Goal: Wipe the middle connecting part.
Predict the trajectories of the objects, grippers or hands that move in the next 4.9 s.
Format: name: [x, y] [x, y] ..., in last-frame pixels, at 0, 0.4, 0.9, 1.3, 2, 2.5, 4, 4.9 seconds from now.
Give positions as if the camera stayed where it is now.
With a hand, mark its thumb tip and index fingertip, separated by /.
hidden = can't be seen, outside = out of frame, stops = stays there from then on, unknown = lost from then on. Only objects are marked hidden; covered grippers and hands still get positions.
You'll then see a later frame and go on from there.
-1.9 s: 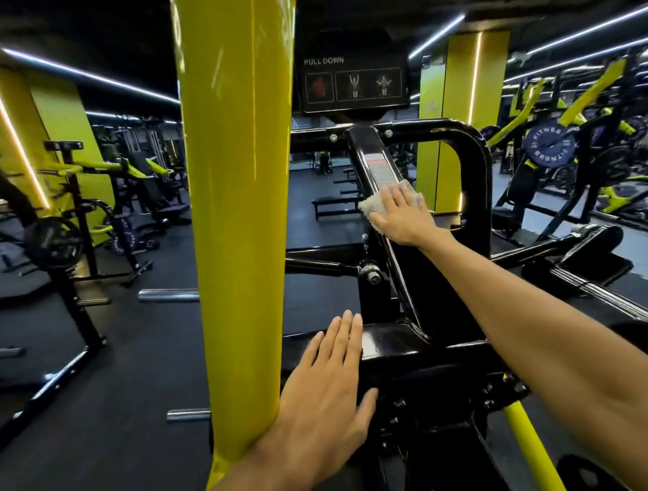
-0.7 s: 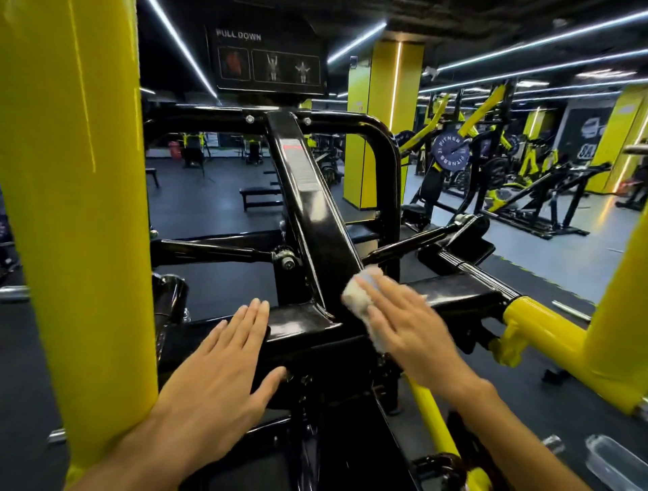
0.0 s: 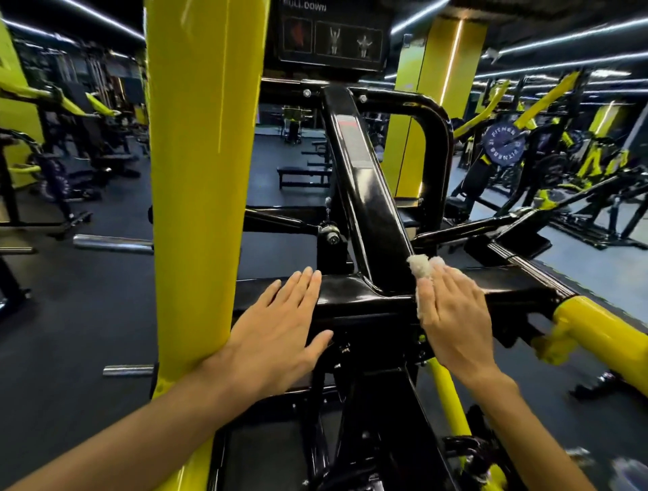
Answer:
small blue and white towel: [422, 269] [484, 263] [447, 274] [456, 263] [449, 288] [372, 396] outside [402, 462]
left hand: [339, 325]/[322, 266] [338, 322]/[325, 264] [339, 332]/[329, 266] [333, 324]/[326, 269] [331, 326]/[323, 271] [331, 328]/[329, 270] [338, 356]/[346, 283] [325, 419]/[329, 335]
right hand: [426, 282]/[424, 266] [501, 267]/[493, 279] [458, 287]/[449, 274] [468, 268]/[460, 280] [455, 300]/[444, 284] [378, 418]/[378, 380] outside outside/[400, 437]

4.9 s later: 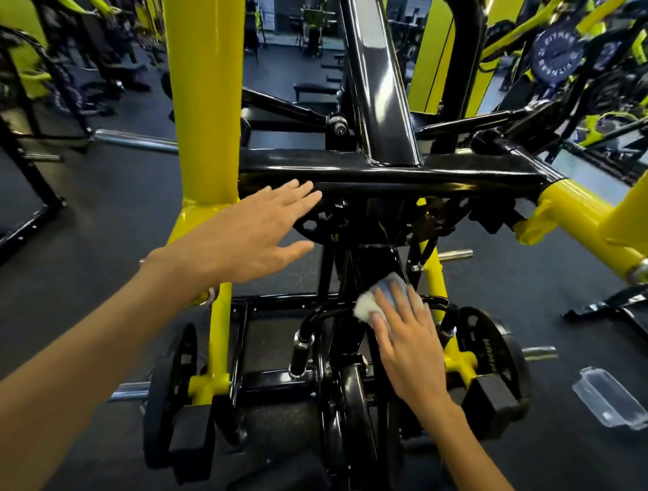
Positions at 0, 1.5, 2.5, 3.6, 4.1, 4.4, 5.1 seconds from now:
small blue and white towel: [379, 300] [394, 391] hidden [357, 293] [374, 294] [393, 292] [426, 295]
left hand: [314, 241]/[322, 183] [313, 236]/[318, 177] [308, 234]/[310, 177] [308, 238]/[312, 181] [314, 242]/[319, 178] [353, 281]/[361, 222] [387, 280]/[386, 252]
right hand: [381, 316]/[380, 285] [379, 410]/[396, 374] [304, 315]/[305, 320] [364, 307]/[359, 287] [379, 292]/[385, 266] [397, 287]/[393, 260] [438, 294]/[425, 300]

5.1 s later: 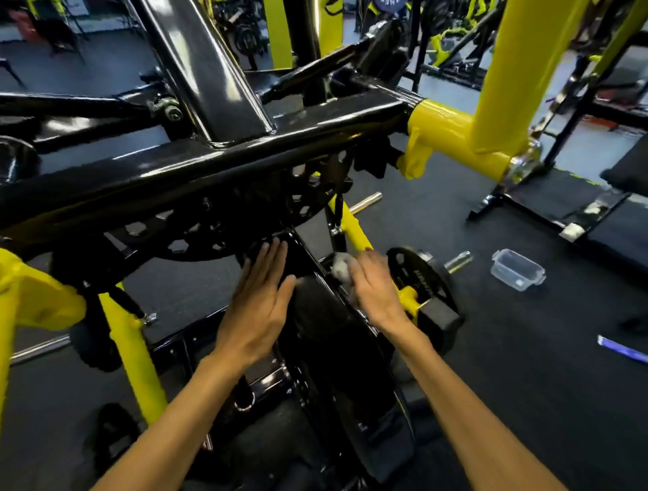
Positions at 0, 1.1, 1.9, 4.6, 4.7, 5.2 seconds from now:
small blue and white towel: [342, 268] [297, 309] [377, 407] hidden outside [554, 70]
left hand: [292, 275]/[282, 242] [278, 275]/[279, 242] [324, 296]/[301, 267] unknown
right hand: [353, 262]/[343, 274] [302, 308]/[299, 278] [375, 423]/[365, 382] unknown

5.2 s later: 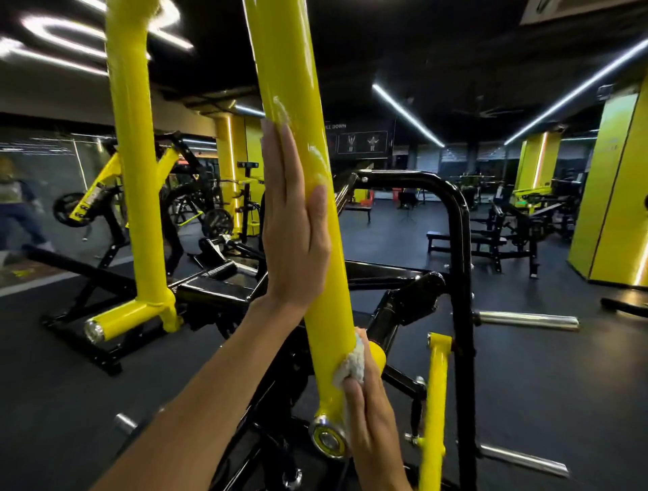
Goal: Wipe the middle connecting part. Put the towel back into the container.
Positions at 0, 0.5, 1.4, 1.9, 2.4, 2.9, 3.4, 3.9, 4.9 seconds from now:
small blue and white towel: [352, 364] [343, 265] [386, 321] [382, 322] [378, 323] [382, 323] [414, 311] [427, 276] [500, 233]
left hand: [311, 181]/[278, 140] [312, 189]/[278, 144] [363, 302]/[377, 258] [373, 301]/[367, 253] [395, 329]/[384, 285] [386, 337]/[362, 305] [398, 319]/[370, 289] [412, 264]/[407, 262] [474, 220]/[467, 222]
right hand: [348, 376]/[360, 331] [342, 281]/[345, 245] [384, 327]/[377, 306] [367, 366]/[355, 336] [383, 317]/[364, 310] [389, 318]/[367, 312] [413, 284]/[392, 308] [434, 249]/[412, 265] [531, 213]/[531, 211]

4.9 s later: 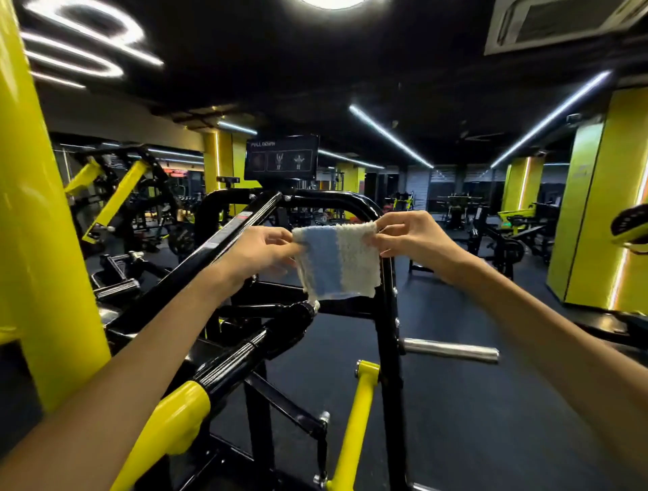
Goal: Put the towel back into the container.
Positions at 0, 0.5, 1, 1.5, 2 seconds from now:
small blue and white towel: [337, 261] [435, 290] outside outside outside
left hand: [307, 247]/[305, 249] [405, 273]/[399, 273] outside outside outside
right hand: [369, 241]/[369, 238] [475, 277]/[477, 277] outside outside unknown

